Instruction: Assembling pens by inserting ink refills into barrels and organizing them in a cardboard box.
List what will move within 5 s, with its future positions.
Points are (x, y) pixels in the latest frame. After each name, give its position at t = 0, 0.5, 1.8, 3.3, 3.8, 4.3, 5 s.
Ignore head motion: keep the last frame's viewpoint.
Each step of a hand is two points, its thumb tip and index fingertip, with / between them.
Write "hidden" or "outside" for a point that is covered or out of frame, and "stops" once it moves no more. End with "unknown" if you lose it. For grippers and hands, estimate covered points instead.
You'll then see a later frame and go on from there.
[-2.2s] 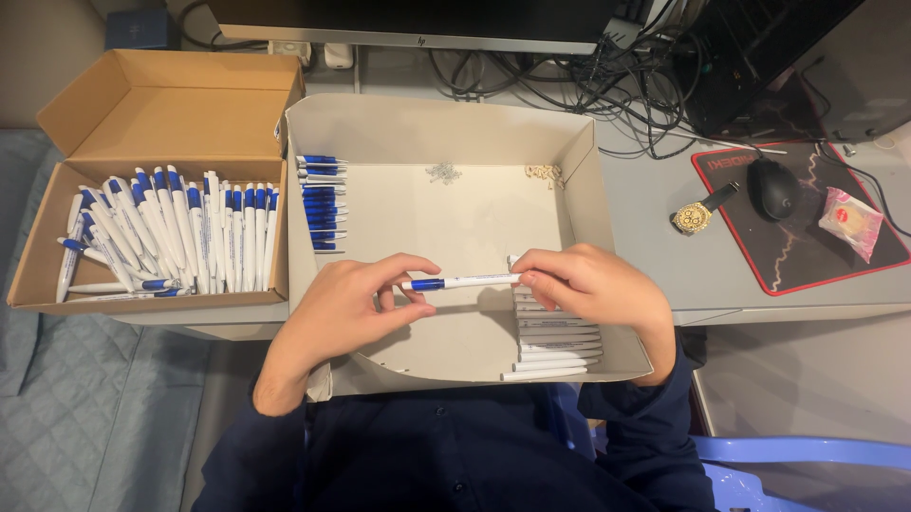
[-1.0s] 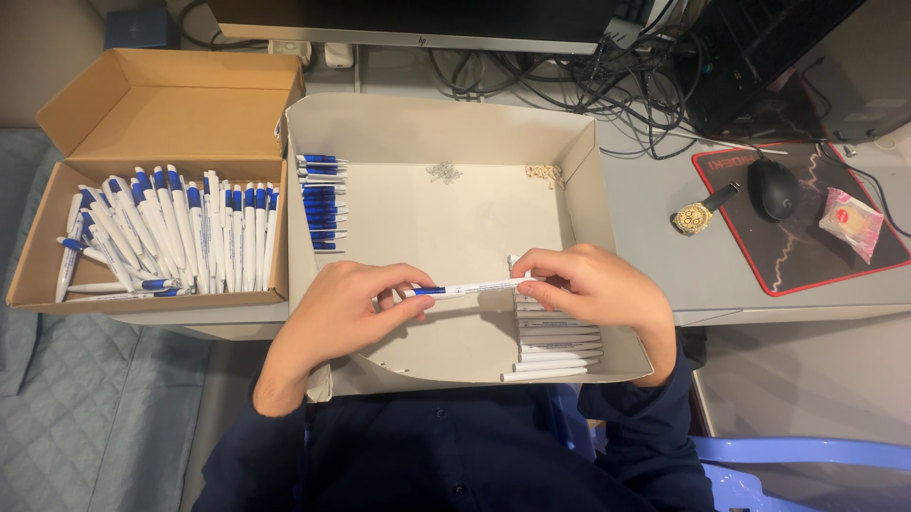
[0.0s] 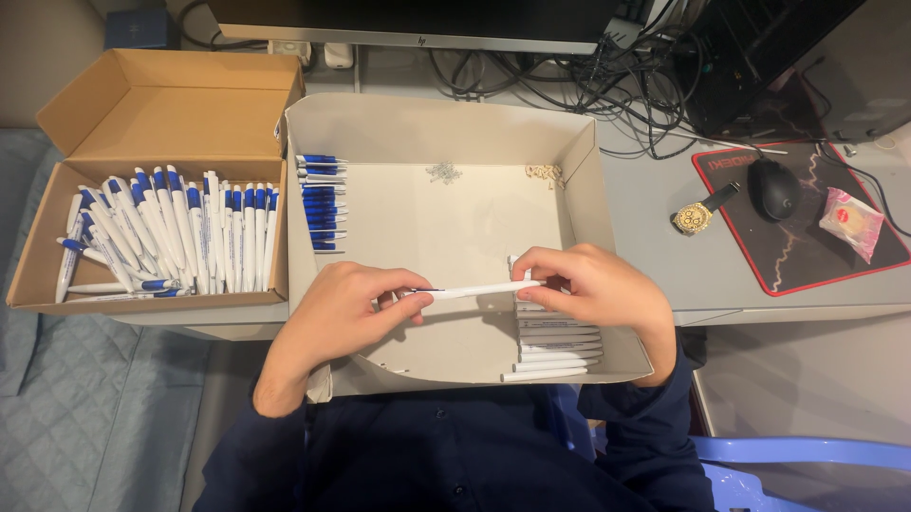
white pen barrel: (492, 287) (489, 285) (489, 287) (491, 285) (491, 284) (493, 280) (498, 263)
blue pen cap with white clip: (426, 294) (425, 293) (424, 291) (426, 292) (425, 288) (429, 285) (394, 258)
left hand: (418, 297)/(432, 300) (421, 302)/(434, 288) (416, 299)/(432, 292) (422, 304)/(436, 285) (419, 299)/(433, 289) (416, 293)/(433, 293) (388, 268)/(408, 255)
right hand: (529, 290)/(520, 284) (528, 282)/(518, 286) (528, 281)/(520, 292) (530, 274)/(526, 295) (529, 280)/(520, 286) (531, 281)/(520, 278) (537, 271)/(522, 270)

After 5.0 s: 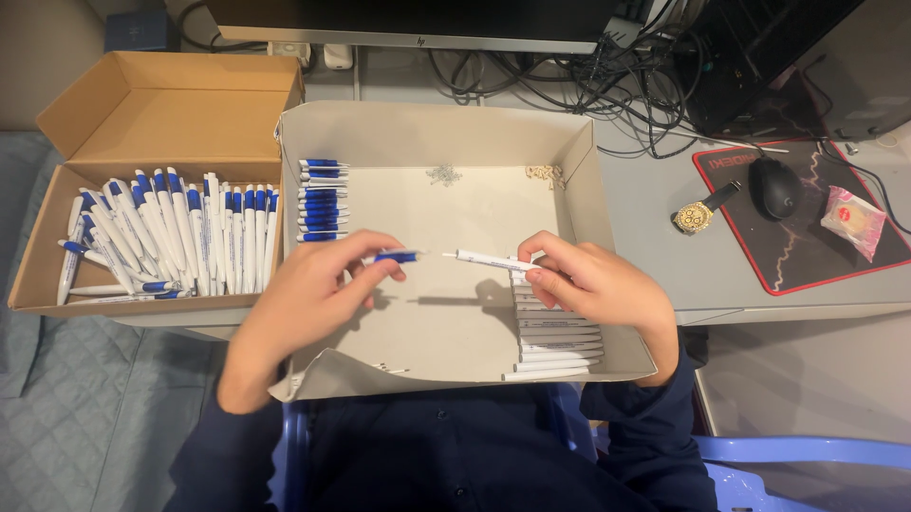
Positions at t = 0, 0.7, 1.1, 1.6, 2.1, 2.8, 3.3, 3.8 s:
white pen barrel: (498, 262) (496, 274) (494, 277) (493, 279) (491, 280) stops
blue pen cap with white clip: (394, 257) (447, 163) (520, 134) (527, 139) (534, 143) hidden hidden hidden
thin white ink refill: (448, 255) (448, 275) (447, 278) (444, 281) stops
left hand: (388, 267)/(408, 254) (434, 170)/(433, 157) (512, 137)/(497, 130) (527, 135)/(531, 159) (499, 138)/(502, 151) (309, 191)/(307, 199) (300, 181)/(312, 193) (310, 188)/(318, 195)
right hand: (538, 270)/(522, 269) (534, 276)/(526, 278) (533, 281)/(529, 277) (532, 280)/(528, 277) (530, 281)/(527, 278) (527, 275)/(520, 277) (523, 277)/(519, 274) (521, 280)/(516, 276)

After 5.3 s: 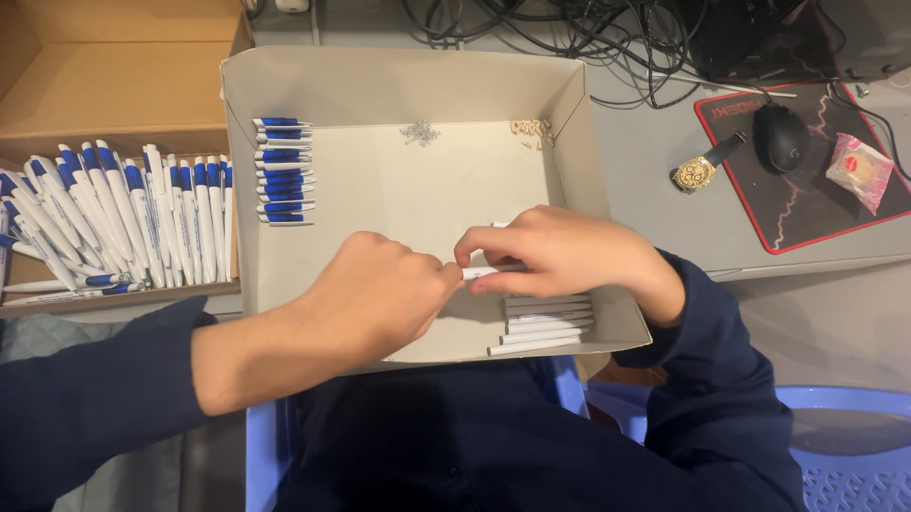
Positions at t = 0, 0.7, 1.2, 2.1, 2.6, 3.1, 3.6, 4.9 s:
thin white ink refill: hidden (458, 264) (466, 268) (412, 281) (342, 308) (328, 330) (328, 333) (339, 346)
left hand: (426, 279)/(425, 289) (395, 273)/(417, 266) (439, 278)/(441, 273) (354, 281)/(361, 287) (305, 281)/(311, 289) (298, 300)/(307, 307) (305, 311)/(309, 320) (443, 281)/(443, 284)
right hand: (478, 281)/(465, 269) (487, 268)/(475, 271) (490, 267)/(479, 275) (488, 273)/(477, 281) (489, 277)/(479, 285) (490, 283)/(470, 289) (495, 273)/(463, 281) (486, 276)/(483, 265)

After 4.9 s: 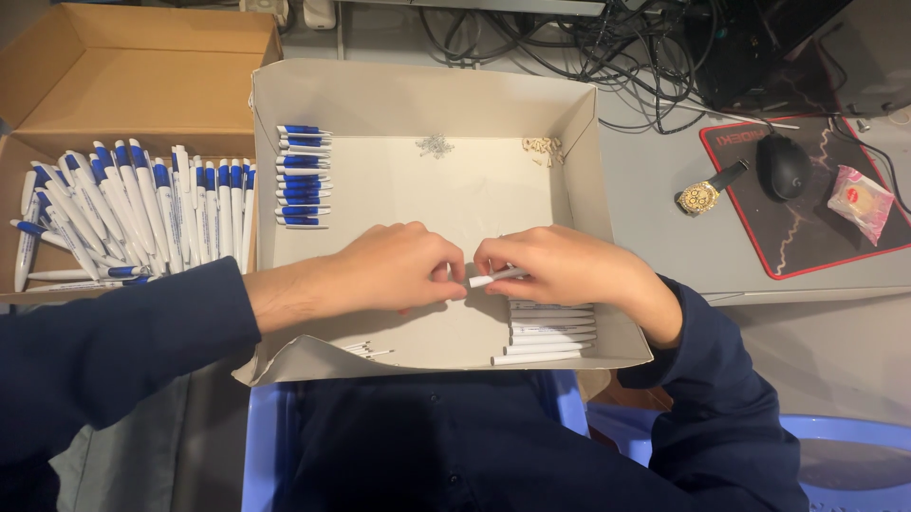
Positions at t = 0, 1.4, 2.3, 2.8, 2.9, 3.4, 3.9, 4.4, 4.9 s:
white pen barrel: (504, 276) (504, 283) (503, 238) (521, 218) (519, 219) (524, 215) (526, 228) stops
left hand: (451, 290)/(451, 292) (429, 210)/(414, 218) (416, 141)/(404, 138) (383, 104)/(386, 107) (359, 114)/(360, 117) (179, 130)/(185, 131) (214, 190)/(204, 198) (236, 209)/(233, 211) (233, 206)/(236, 196)
right hand: (493, 287)/(490, 276) (493, 294)/(492, 287) (516, 242)/(489, 242) (540, 221)/(508, 219) (544, 221)/(509, 220) (538, 210)/(519, 212) (534, 224)/(520, 229) (528, 224)/(525, 231) (522, 227)/(525, 234)

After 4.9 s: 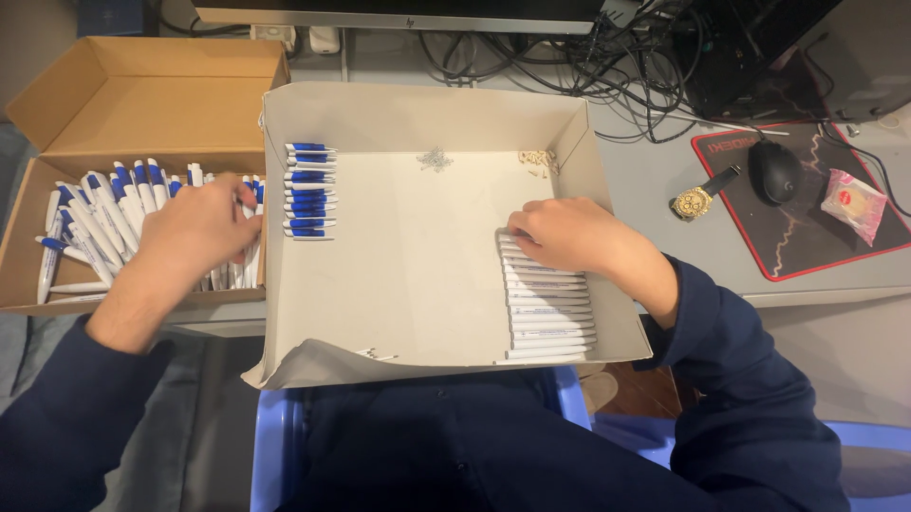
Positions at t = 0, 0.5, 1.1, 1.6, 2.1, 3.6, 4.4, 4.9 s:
white pen with blue cap: (258, 238) (258, 238) (258, 236) (258, 236) (254, 216) (458, 276) stops
left hand: (247, 222)/(250, 213) (264, 206)/(270, 179) (253, 184)/(270, 192) (252, 183)/(265, 186) (257, 179)/(253, 177) (387, 297)/(399, 274) (403, 299)/(409, 282) (401, 291)/(416, 277)
right hand: (524, 236)/(527, 244) (521, 239)/(523, 242) (516, 245)/(521, 240) (517, 249)/(519, 240) (518, 248)/(516, 237) (521, 276)/(525, 298) (521, 271)/(538, 299) (520, 282)/(531, 295)

